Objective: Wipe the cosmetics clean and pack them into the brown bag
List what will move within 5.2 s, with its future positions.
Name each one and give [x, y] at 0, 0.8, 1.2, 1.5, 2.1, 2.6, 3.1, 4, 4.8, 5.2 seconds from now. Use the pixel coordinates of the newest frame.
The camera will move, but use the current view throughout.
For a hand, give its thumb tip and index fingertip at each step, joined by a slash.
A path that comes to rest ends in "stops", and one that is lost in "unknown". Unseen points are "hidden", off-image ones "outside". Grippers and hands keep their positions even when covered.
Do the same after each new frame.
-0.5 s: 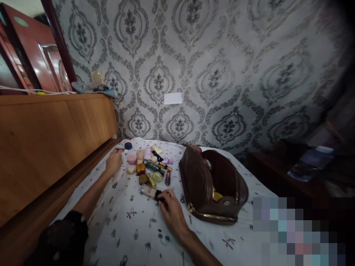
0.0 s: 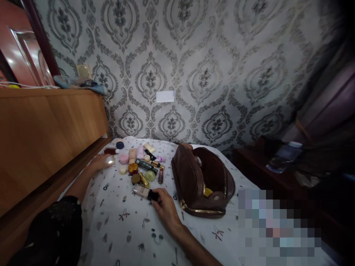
white wet wipe: [115, 170] [126, 211] [123, 200] [127, 206] [121, 202] [110, 221] [121, 221] [120, 234] [109, 214] [109, 220]
right hand: [155, 202]/[150, 193] [146, 207]/[144, 201] [133, 235]/[133, 202] [130, 234]/[132, 202] [131, 234]/[134, 205] [130, 235]/[133, 205] [130, 236]/[134, 206] [130, 236]/[134, 206] [131, 235]/[131, 203] [131, 235]/[131, 201]

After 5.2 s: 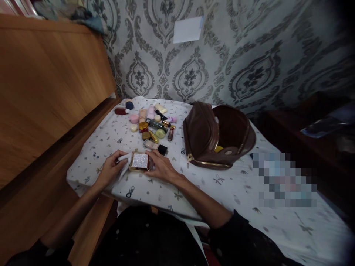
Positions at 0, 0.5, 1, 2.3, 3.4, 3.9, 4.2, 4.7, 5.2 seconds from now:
white wet wipe: [125, 163] [142, 164] [141, 156] [144, 164] [154, 172] [153, 164] [157, 169] [151, 162] [150, 160]
square gold compact with glittery lid: [140, 162] [145, 161] [151, 162] [157, 163] [168, 166] [169, 161] [171, 157] [169, 158] [165, 159]
left hand: [128, 159]/[128, 158] [141, 166]/[145, 161] [141, 156]/[146, 152] [145, 161]/[147, 160] [154, 170]/[157, 169] [154, 162]/[156, 159] [155, 167]/[161, 164] [149, 161]/[151, 156] [147, 159]/[154, 153]
right hand: [145, 174]/[144, 152] [144, 173]/[143, 151] [152, 169]/[147, 156] [155, 160]/[153, 154] [166, 171]/[167, 167] [173, 154]/[170, 155] [178, 152]/[170, 155] [169, 160]/[170, 154] [184, 155]/[166, 149]

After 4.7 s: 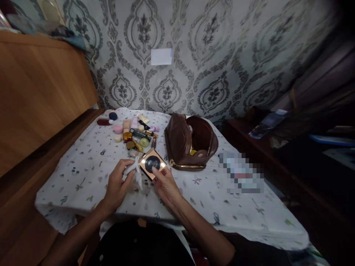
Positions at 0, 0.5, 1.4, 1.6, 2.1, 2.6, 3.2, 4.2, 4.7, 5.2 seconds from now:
white wet wipe: [135, 170] [135, 168] [135, 174] [142, 182] [145, 184] [152, 187] [152, 173] [154, 179] stops
square gold compact with glittery lid: [153, 164] [148, 166] [151, 170] [154, 172] [159, 183] [162, 183] [207, 122] [192, 128] [193, 130] [192, 131]
left hand: [133, 170]/[135, 164] [132, 168]/[139, 161] [134, 171]/[138, 165] [144, 175]/[146, 169] [147, 176]/[149, 175] [153, 177]/[150, 178] [152, 163]/[150, 164] [154, 172]/[150, 175] stops
right hand: [152, 166]/[153, 160] [165, 160]/[149, 156] [157, 164]/[150, 163] [153, 166]/[148, 168] [156, 165]/[146, 168] [169, 163]/[152, 173] [214, 128]/[210, 129] [196, 132]/[193, 127] [198, 136]/[195, 134] [197, 136]/[194, 133]

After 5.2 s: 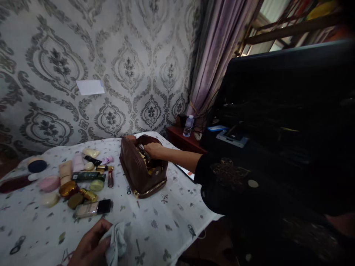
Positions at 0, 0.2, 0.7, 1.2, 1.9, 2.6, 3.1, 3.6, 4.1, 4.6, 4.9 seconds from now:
white wet wipe: [118, 242] [115, 247] [106, 238] [72, 240] [89, 223] [70, 232] [89, 228] [68, 234] [66, 241] [71, 239] [80, 237]
foundation bottle with black cap: [94, 208] [94, 208] [94, 208] [95, 209] [98, 218] [93, 218] [97, 218] [89, 225] [90, 226] [92, 225] [96, 225]
left hand: [112, 232]/[111, 238] [112, 235]/[109, 238] [102, 231]/[98, 229] [72, 231]/[67, 235] [81, 226]/[93, 214] [64, 234]/[76, 218] [81, 236]/[94, 216] [61, 238]/[73, 224] [67, 242]/[79, 223] [71, 239]/[81, 224] [79, 239]/[87, 221]
right hand: [148, 154]/[146, 152] [148, 154]/[146, 153] [131, 153]/[130, 157] [103, 213]/[101, 201] [103, 225]/[104, 217] [101, 225]/[96, 213] [101, 222]/[97, 206] [102, 225]/[94, 223] [100, 229]/[93, 222] [102, 229]/[95, 222] [100, 231]/[92, 223]

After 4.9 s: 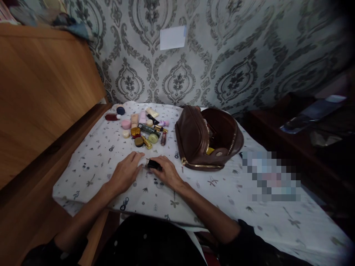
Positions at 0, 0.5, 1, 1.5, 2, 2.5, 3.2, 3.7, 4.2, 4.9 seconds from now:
white wet wipe: [142, 163] [138, 159] [130, 162] [124, 165] [141, 172] [131, 161] [123, 171] [146, 172] [117, 177] [145, 172]
foundation bottle with black cap: [150, 163] [149, 162] [145, 166] [141, 170] [145, 173] [143, 171] [139, 169] [150, 169] [136, 172] [133, 170]
left hand: [142, 164]/[147, 157] [135, 159]/[141, 158] [129, 162]/[134, 160] [123, 166]/[127, 163] [139, 172]/[145, 169] [132, 161]/[136, 159] [123, 172]/[128, 168] [141, 173]/[149, 169] [120, 175]/[124, 172] [143, 172]/[150, 169]
right hand: [152, 169]/[148, 161] [150, 170]/[148, 161] [146, 177]/[145, 162] [144, 186]/[142, 167] [144, 185]/[148, 173] [144, 184]/[148, 172] [148, 174]/[146, 161] [148, 175]/[147, 167] [146, 175]/[146, 168] [146, 179]/[147, 168]

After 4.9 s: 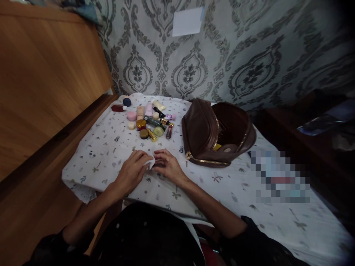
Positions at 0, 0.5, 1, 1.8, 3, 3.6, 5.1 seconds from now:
white wet wipe: [150, 163] [124, 164] [120, 165] [124, 163] [154, 170] [164, 172] [163, 172]
foundation bottle with black cap: [138, 160] [136, 159] [129, 161] [134, 157] [165, 153] [240, 117] [234, 134]
left hand: [148, 162]/[155, 160] [126, 161]/[130, 159] [121, 159]/[126, 155] [125, 155]/[130, 153] [159, 162]/[156, 154] [170, 166]/[170, 163] [164, 167]/[165, 167]
right hand: [149, 170]/[151, 159] [141, 165]/[145, 147] [128, 163]/[130, 156] [135, 157]/[136, 151] [160, 153]/[162, 145] [244, 121]/[246, 108] [234, 139]/[230, 131]

